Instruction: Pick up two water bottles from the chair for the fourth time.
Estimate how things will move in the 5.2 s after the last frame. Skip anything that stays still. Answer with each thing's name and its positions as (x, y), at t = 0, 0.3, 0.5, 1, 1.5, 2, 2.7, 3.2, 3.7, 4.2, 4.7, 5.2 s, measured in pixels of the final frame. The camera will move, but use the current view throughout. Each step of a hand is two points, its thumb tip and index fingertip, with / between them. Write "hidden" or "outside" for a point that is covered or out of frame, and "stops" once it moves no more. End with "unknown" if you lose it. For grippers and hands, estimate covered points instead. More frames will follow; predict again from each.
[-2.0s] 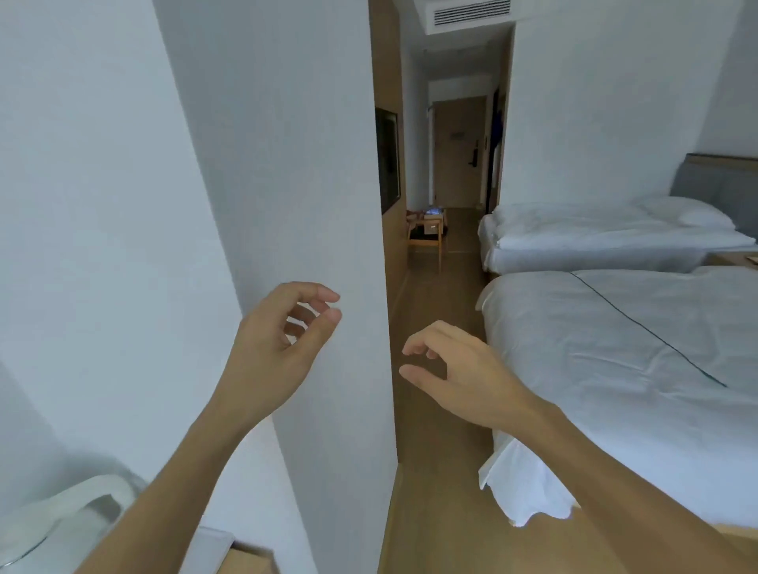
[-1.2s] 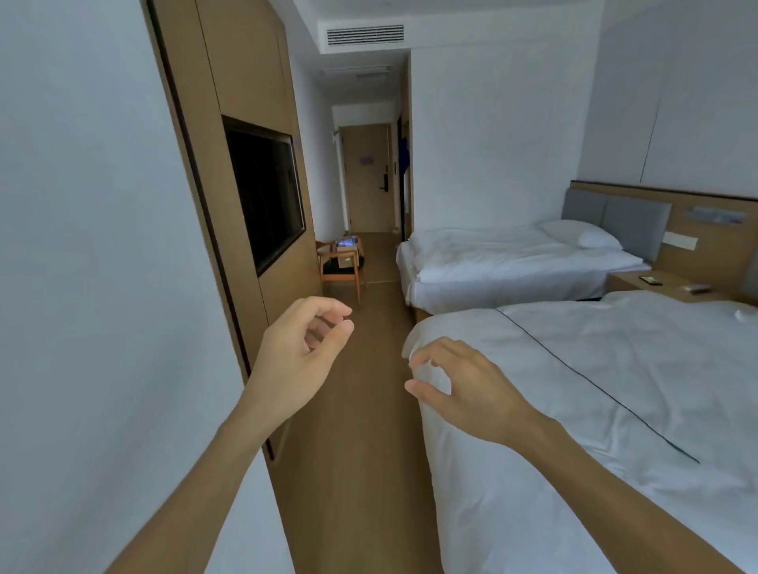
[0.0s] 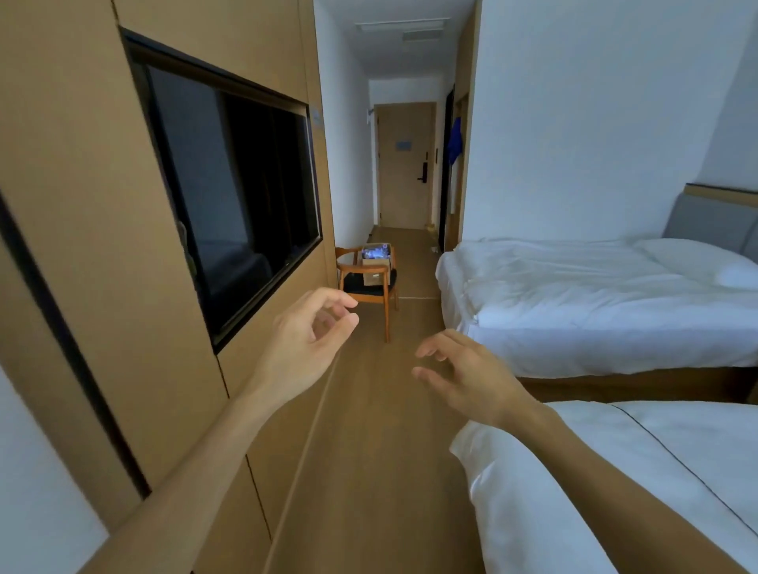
left hand: (353, 317)/(358, 304) (375, 264)/(377, 256) (385, 238)/(386, 230) (385, 215)/(386, 207) (384, 202)/(385, 198) (389, 198)/(389, 195) (377, 199)/(378, 198) (370, 207)/(370, 208) (367, 226)/(368, 225) (364, 240)/(365, 240) (363, 253)/(366, 253) (367, 242)/(367, 244)
right hand: (413, 372)/(415, 358) (413, 305)/(414, 297) (414, 274)/(414, 269) (408, 241)/(408, 238) (405, 222)/(406, 220) (404, 213)/(405, 212) (392, 212)/(392, 211) (386, 223)/(387, 224) (383, 240)/(384, 241) (381, 244)/(380, 247) (380, 239)/(381, 240) (381, 237)/(382, 236)

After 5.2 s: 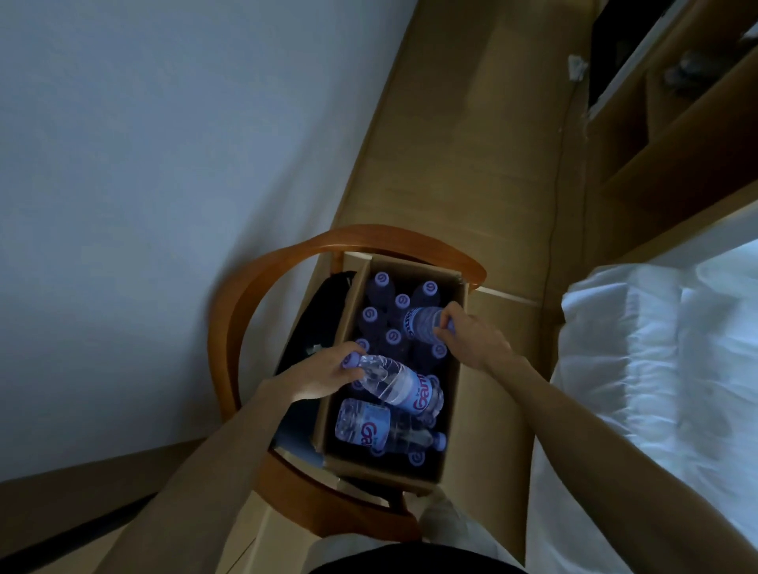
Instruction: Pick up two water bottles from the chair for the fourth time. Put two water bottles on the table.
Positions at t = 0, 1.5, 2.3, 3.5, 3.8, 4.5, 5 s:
water bottle with blue label: (397, 382) (275, 458) hidden hidden hidden hidden hidden
water bottle with multicolored label: (426, 324) (332, 277) outside hidden hidden hidden hidden
left hand: (364, 371)/(365, 361) (158, 402)/(161, 426) unknown
right hand: (439, 329)/(446, 326) (333, 253)/(350, 240) unknown

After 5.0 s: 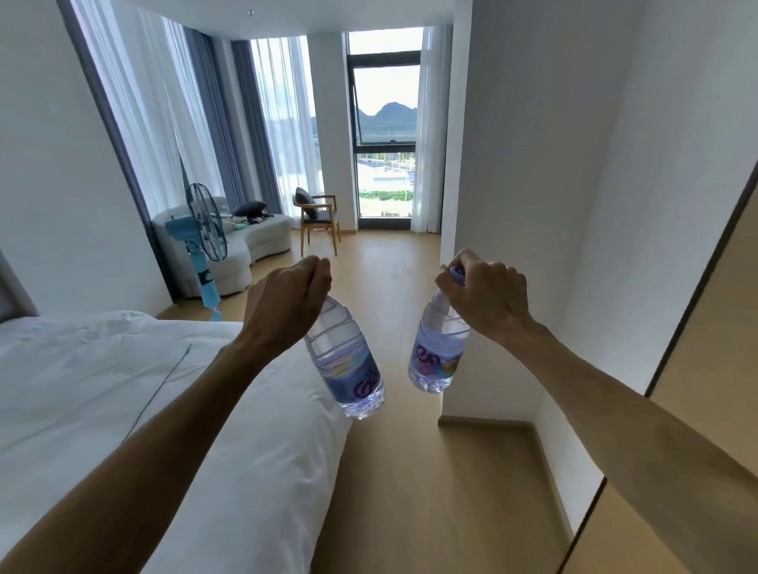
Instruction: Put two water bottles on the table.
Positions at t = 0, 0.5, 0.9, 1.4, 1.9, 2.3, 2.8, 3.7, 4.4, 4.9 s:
water bottle with blue label: (345, 355) (338, 262) (348, 230) (355, 202) (355, 190) (367, 184) (385, 176) (409, 167) (443, 168) (461, 173)
water bottle with multicolored label: (439, 336) (398, 257) (392, 233) (387, 202) (382, 194) (391, 188) (405, 179) (426, 175) (458, 182) (475, 192)
left hand: (326, 263)/(322, 285) (333, 206)/(332, 221) (343, 187)/(342, 200) (350, 169)/(349, 178) (351, 163)/(349, 172) (366, 161)/(364, 168) (384, 156)/(382, 163) (410, 154)/(407, 159) (448, 162)/(444, 165) (472, 175)/(468, 176)
right hand: (445, 264)/(458, 273) (396, 209)/(406, 216) (390, 196)/(397, 201) (385, 174)/(390, 179) (382, 172)/(386, 175) (391, 168)/(394, 170) (405, 162)/(408, 163) (427, 160)/(429, 162) (460, 168)/(461, 170) (477, 179)/(477, 180)

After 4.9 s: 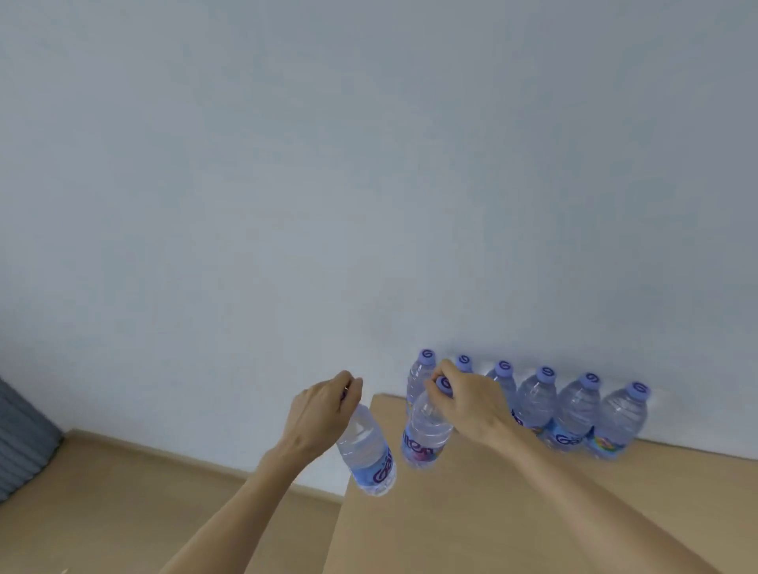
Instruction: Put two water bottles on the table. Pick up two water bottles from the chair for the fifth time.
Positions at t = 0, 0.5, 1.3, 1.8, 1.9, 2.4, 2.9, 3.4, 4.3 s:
water bottle with blue label: (365, 446) (416, 418) (425, 416) (426, 408) (425, 407) (436, 387) (436, 387) hidden hidden
water bottle with multicolored label: (428, 426) (463, 429) (459, 432) (459, 429) (459, 428) (460, 430) (460, 430) hidden hidden
left hand: (353, 381)/(336, 401) (418, 382)/(404, 395) (433, 409)/(430, 396) (430, 402)/(429, 388) (431, 404)/(429, 387) (439, 341)/(444, 336) outside unknown
right hand: (433, 382)/(444, 387) (459, 390)/(468, 391) (452, 412)/(458, 398) (453, 409)/(459, 396) (453, 409)/(459, 395) (498, 372)/(508, 365) outside unknown

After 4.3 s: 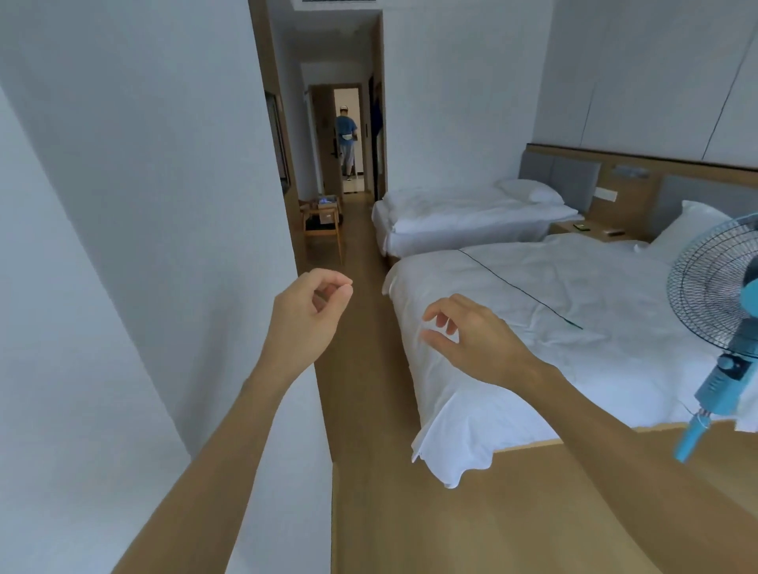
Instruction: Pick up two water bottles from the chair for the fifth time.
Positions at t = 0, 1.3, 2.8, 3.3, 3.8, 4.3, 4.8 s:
left hand: (350, 285)/(353, 282) (343, 183)/(344, 182) (333, 160)/(334, 156) (339, 157)/(339, 155) (338, 160)/(338, 159) (336, 160)/(336, 159) (334, 167)/(334, 167)
right hand: (421, 332)/(425, 321) (370, 202)/(370, 200) (349, 170)/(349, 168) (352, 166)/(353, 165) (350, 166)/(351, 165) (346, 164)/(346, 164) (343, 168)/(342, 168)

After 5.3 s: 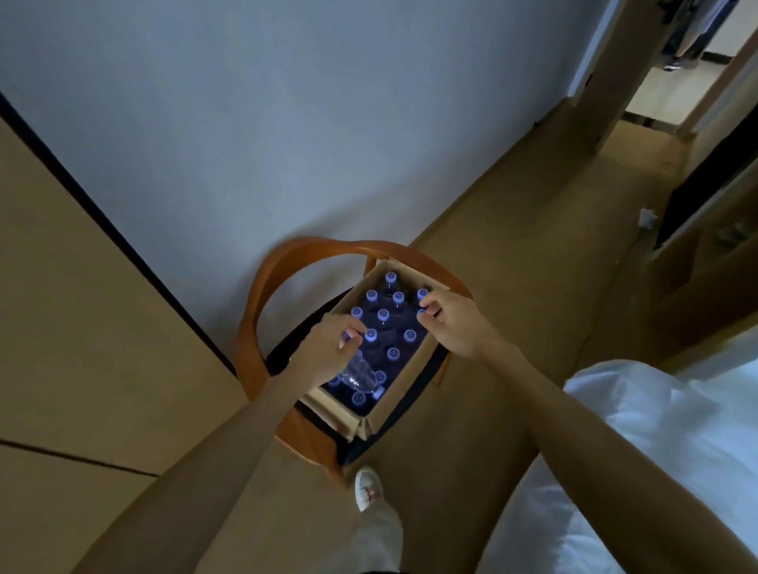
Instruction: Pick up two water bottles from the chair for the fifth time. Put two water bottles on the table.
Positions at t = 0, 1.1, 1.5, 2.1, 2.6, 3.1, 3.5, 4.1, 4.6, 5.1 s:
water bottle with blue label: (358, 374) (339, 348) (349, 321) (341, 343) (345, 345) (307, 313) (179, 318) hidden hidden hidden
water bottle with multicolored label: (383, 322) (383, 322) (383, 322) (386, 318) (379, 298) (349, 266) (245, 225) hidden hidden hidden
left hand: (360, 338)/(367, 333) (375, 360)/(383, 347) (351, 301)/(339, 294) (331, 328)/(320, 327) (329, 319)/(325, 325) (274, 294)/(272, 299) (88, 278)/(93, 289) unknown
right hand: (422, 314)/(422, 305) (401, 276)/(401, 281) (385, 294)/(385, 294) (386, 321)/(380, 316) (365, 288)/(369, 283) (329, 250)/(335, 241) (196, 180)/(205, 178) unknown

